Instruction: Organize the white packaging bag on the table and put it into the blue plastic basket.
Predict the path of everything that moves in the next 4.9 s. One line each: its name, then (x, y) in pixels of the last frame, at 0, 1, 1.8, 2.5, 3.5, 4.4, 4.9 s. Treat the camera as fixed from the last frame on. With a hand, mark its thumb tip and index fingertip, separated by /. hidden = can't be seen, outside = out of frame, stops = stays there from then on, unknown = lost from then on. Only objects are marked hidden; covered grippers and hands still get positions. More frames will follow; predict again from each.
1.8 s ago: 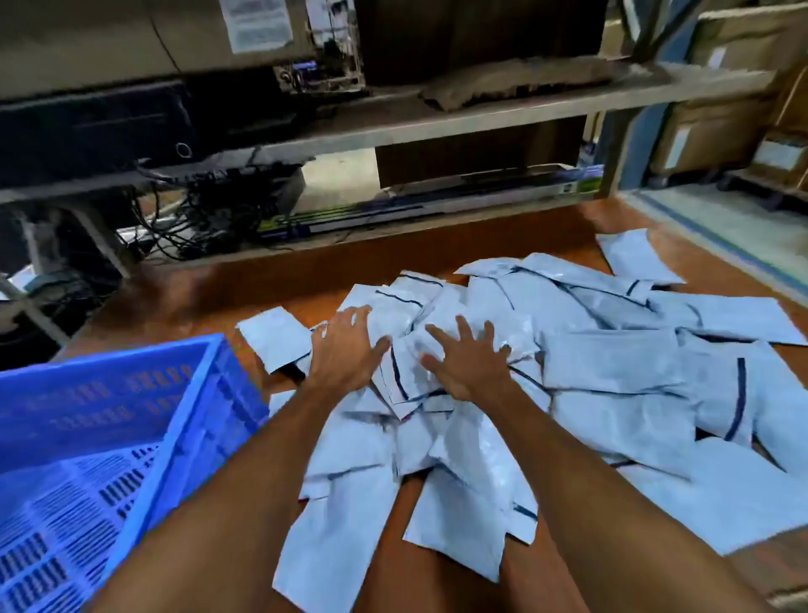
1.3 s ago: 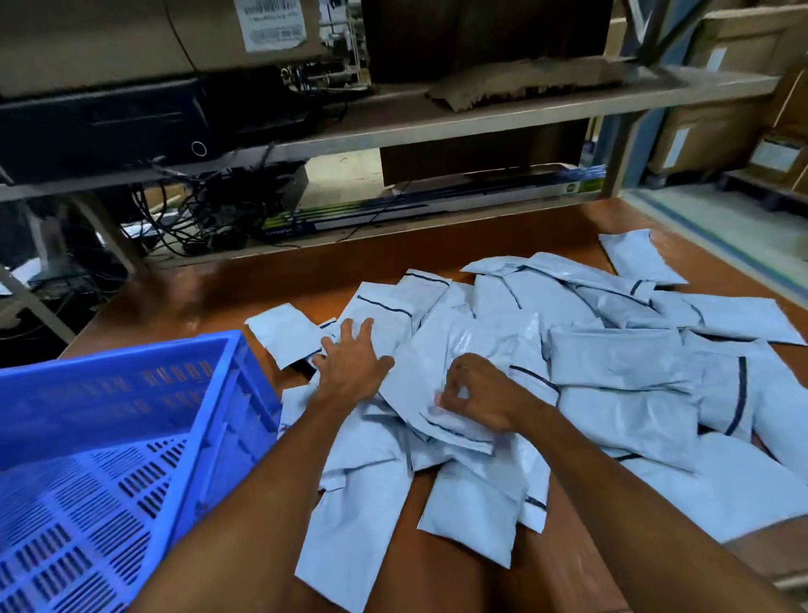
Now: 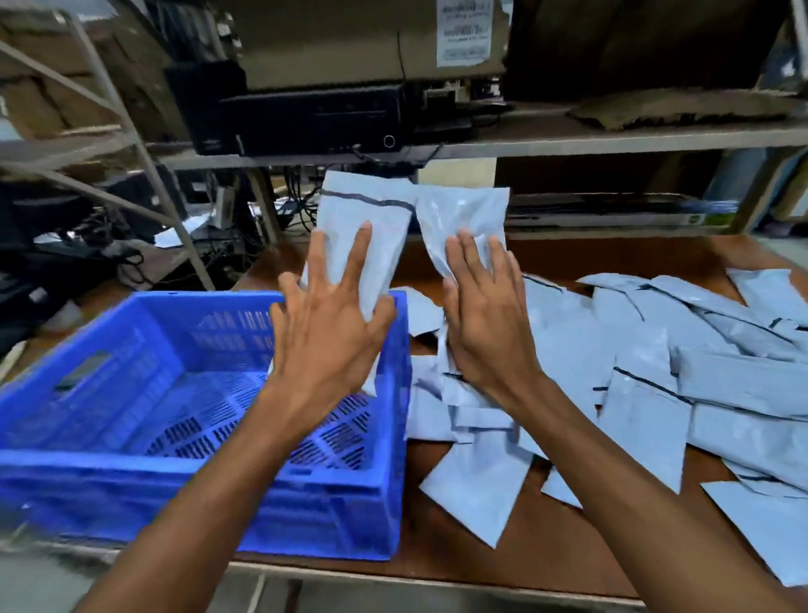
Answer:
white bag with black stripe: (353, 272) (277, 426) (288, 418) stops
white bag with black stripe: (461, 259) (354, 434) (344, 424) stops
white packaging bag: hidden (499, 349) (499, 349) (515, 344) (474, 400) (235, 281) (164, 399)
white packaging bag: (562, 354) (562, 354) (562, 354) (590, 376) (544, 413) (350, 283) (231, 413)
left hand: (389, 296)/(367, 222) (292, 453)/(305, 388) (460, 337)/(457, 293) (546, 362)/(527, 334) (484, 450)/(485, 407) (252, 307)/(250, 277) (178, 396)/(188, 371)
right hand: (452, 280)/(454, 240) (332, 472)/(342, 392) (502, 278)/(492, 268) (566, 385)/(576, 359) (529, 442)/(533, 410) (366, 285)/(352, 244) (211, 380)/(218, 347)

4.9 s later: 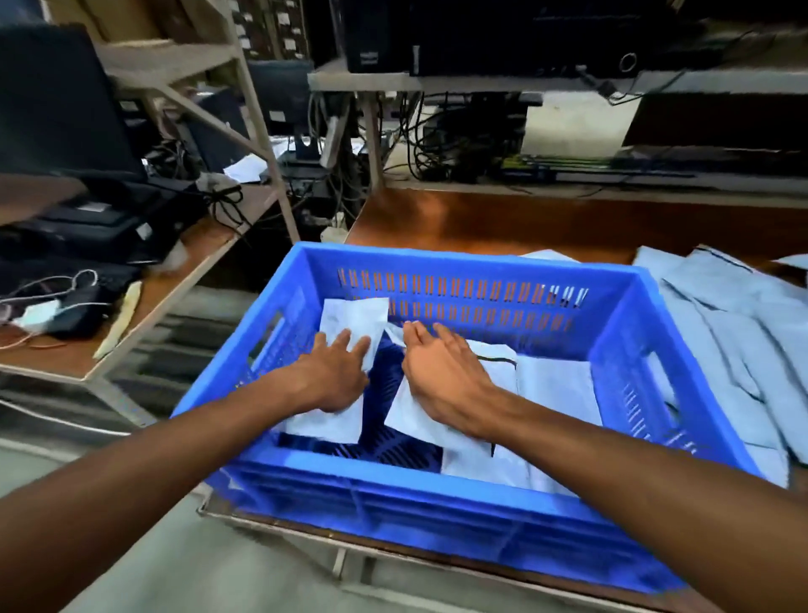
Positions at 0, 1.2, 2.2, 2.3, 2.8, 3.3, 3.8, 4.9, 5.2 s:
white packaging bag: (436, 398) (412, 398) stops
white packaging bag: hidden hidden (692, 406) (691, 404) (712, 414) (699, 448) outside (484, 404) (488, 406)
white bag with black stripe: hidden hidden outside outside outside outside outside (580, 426) (584, 433)
left hand: (362, 370)/(359, 339) (555, 289)/(546, 243) (769, 411)/(707, 350) (774, 407)/(702, 349) (794, 505)/(741, 414) (765, 506)/(737, 437) outside (536, 460)/(507, 388) (537, 446)/(498, 360)
right hand: (415, 359)/(413, 318) (630, 248)/(603, 231) outside outside outside outside/(807, 481) outside (558, 471)/(545, 399) (565, 433)/(562, 411)

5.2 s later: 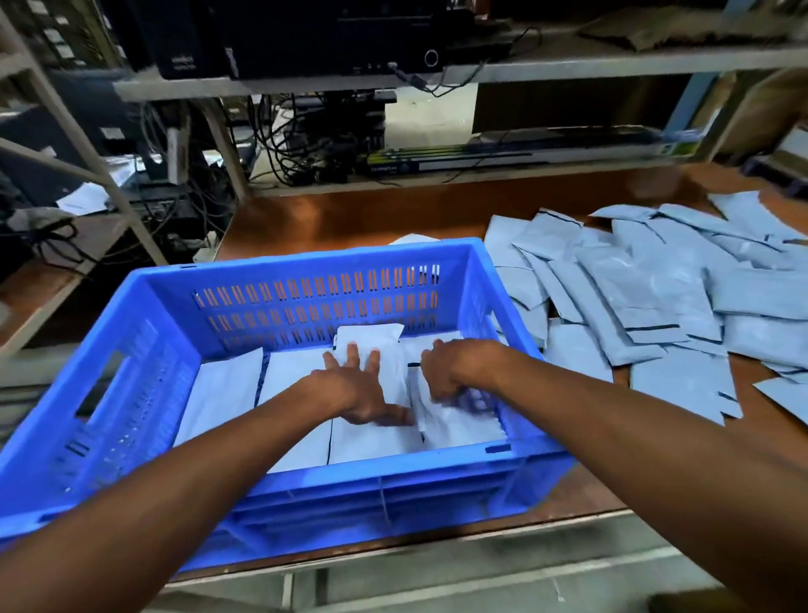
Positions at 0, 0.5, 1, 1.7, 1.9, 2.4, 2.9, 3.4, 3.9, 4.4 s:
white bag with black stripe: (452, 392) (475, 385) (475, 385) (475, 385) (475, 385) (475, 385) (475, 385) hidden hidden hidden
white packaging bag: (578, 354) (578, 354) (577, 393) (596, 428) (589, 427) (577, 426) (653, 350) (271, 340) (294, 404) (296, 393)
white bag with black stripe: (629, 293) (629, 293) (633, 291) (679, 364) (678, 381) (678, 397) (770, 301) (435, 329) (448, 380) (450, 383)
left hand: (415, 416)/(374, 346) (668, 324)/(636, 278) (638, 400)/(598, 361) (644, 419)/(600, 391) (649, 421)/(613, 379) (620, 425)/(596, 405) (715, 323)/(671, 279) (293, 328)/(286, 289) (319, 407)/(317, 362) (364, 327)/(352, 288)
right hand: (440, 397)/(439, 378) (661, 284)/(639, 284) (627, 317)/(624, 299) (704, 427)/(711, 433) (655, 392)/(645, 353) (659, 393)/(641, 362) (755, 307)/(742, 264) (414, 329)/(415, 325) (432, 416)/(425, 362) (424, 315)/(418, 301)

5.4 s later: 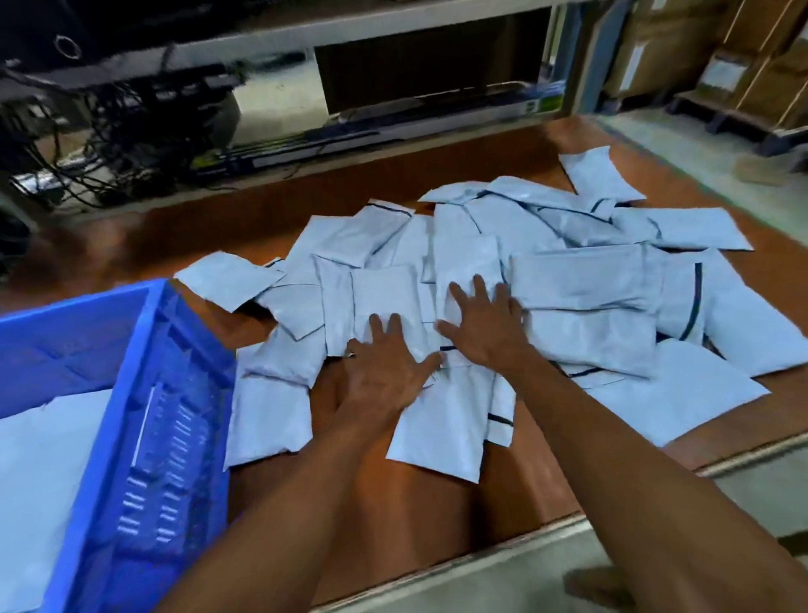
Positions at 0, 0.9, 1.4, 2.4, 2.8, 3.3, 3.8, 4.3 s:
white bag with black stripe: (113, 477) (113, 477) (113, 477) (113, 477) (122, 468) outside outside outside
white packaging bag: (388, 316) (360, 431) (334, 442) outside (57, 485) stops
white bag with black stripe: (470, 291) (450, 433) (454, 436) (6, 380) (59, 410) outside outside outside
left hand: (440, 351)/(393, 316) (391, 452)/(369, 408) (365, 463)/(350, 417) (16, 472)/(13, 420) (120, 486)/(114, 414) outside outside outside
right hand: (441, 321)/(457, 284) (423, 427)/(433, 377) (434, 428)/(437, 386) outside outside/(41, 325) outside outside outside

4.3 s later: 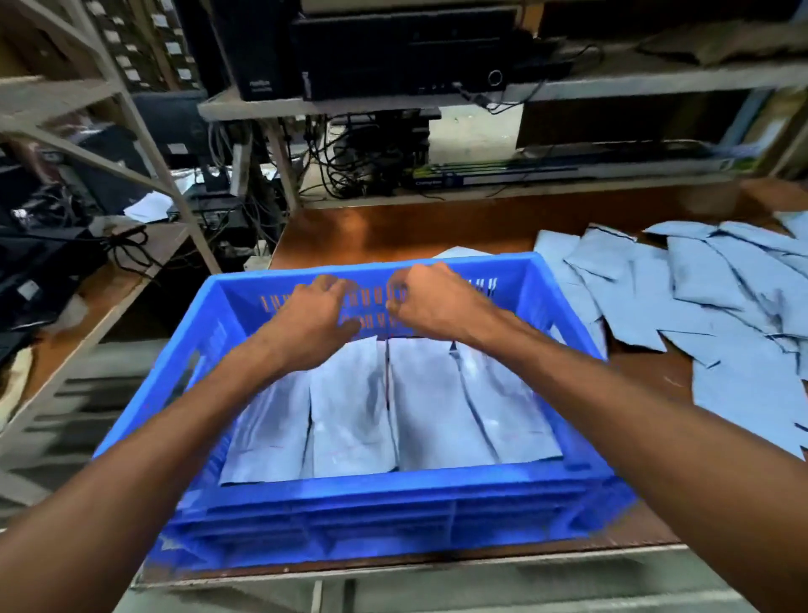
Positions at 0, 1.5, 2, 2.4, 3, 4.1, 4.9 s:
white packaging bag: hidden (630, 430) (617, 426) (796, 254) (431, 368) (432, 391) (432, 391)
white packaging bag: hidden (763, 453) (743, 445) outside (508, 366) (525, 397) (525, 397)
white bag with black stripe: (598, 339) (598, 339) (598, 339) (598, 339) (598, 339) hidden (667, 394)
white bag with black stripe: (751, 398) (751, 398) (751, 398) (751, 398) (751, 398) (751, 398) (769, 427)
left hand: (356, 323)/(352, 285) (667, 425)/(619, 378) (640, 429)/(625, 390) outside/(793, 192) (450, 354)/(431, 341) (687, 330)/(655, 307) (680, 439)/(640, 399)
right hand: (395, 301)/(396, 296) (727, 439)/(710, 391) (733, 433)/(690, 399) outside (482, 352)/(482, 331) (743, 336)/(726, 328) (751, 442)/(731, 404)

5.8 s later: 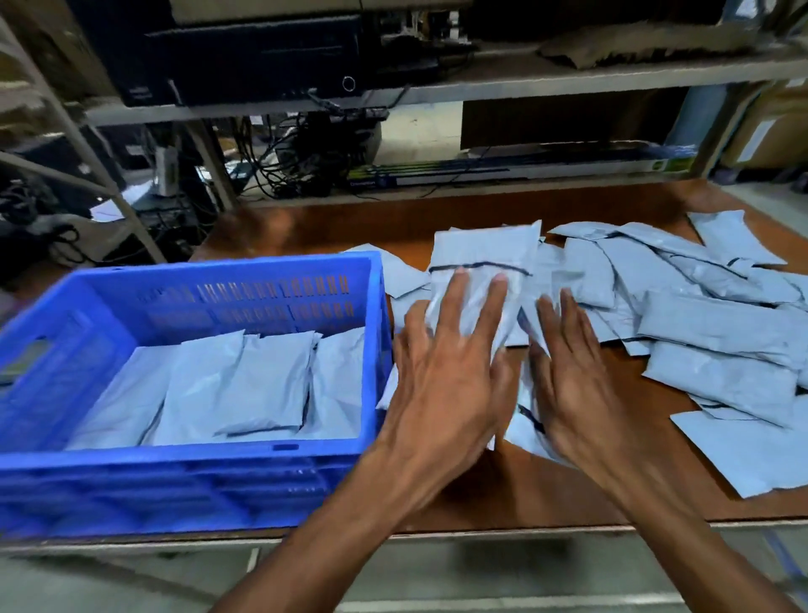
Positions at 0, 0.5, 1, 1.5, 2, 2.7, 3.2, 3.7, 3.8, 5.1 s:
white bag with black stripe: (467, 316) (68, 342) (81, 395) (45, 390) stops
white bag with black stripe: (543, 373) (263, 322) (324, 382) stops
white packaging bag: (720, 379) (720, 379) (720, 379) (720, 379) (720, 379) (585, 397) (560, 445) (518, 415) (518, 414) (161, 360)
white packaging bag: (720, 325) (720, 325) (720, 325) (720, 325) (720, 325) (612, 356) (579, 359) (596, 394) (595, 395) (272, 308)
left hand: (504, 345)/(499, 274) (143, 336)/(136, 293) (146, 411)/(135, 356) (230, 310)/(234, 278) (583, 371)/(574, 347) (587, 359)/(578, 344) (559, 374)/(524, 353) (509, 407)/(495, 373) (543, 415)/(518, 375) (175, 345)/(183, 335)
right hand: (535, 345)/(542, 299) (248, 312)/(269, 286) (298, 419)/(327, 368) (323, 264)/(328, 250) (690, 399)/(682, 377) (602, 380)/(629, 353) (605, 387)/(610, 366) (597, 412)/(596, 386) (588, 405)/(593, 374) (273, 332)/(271, 318)

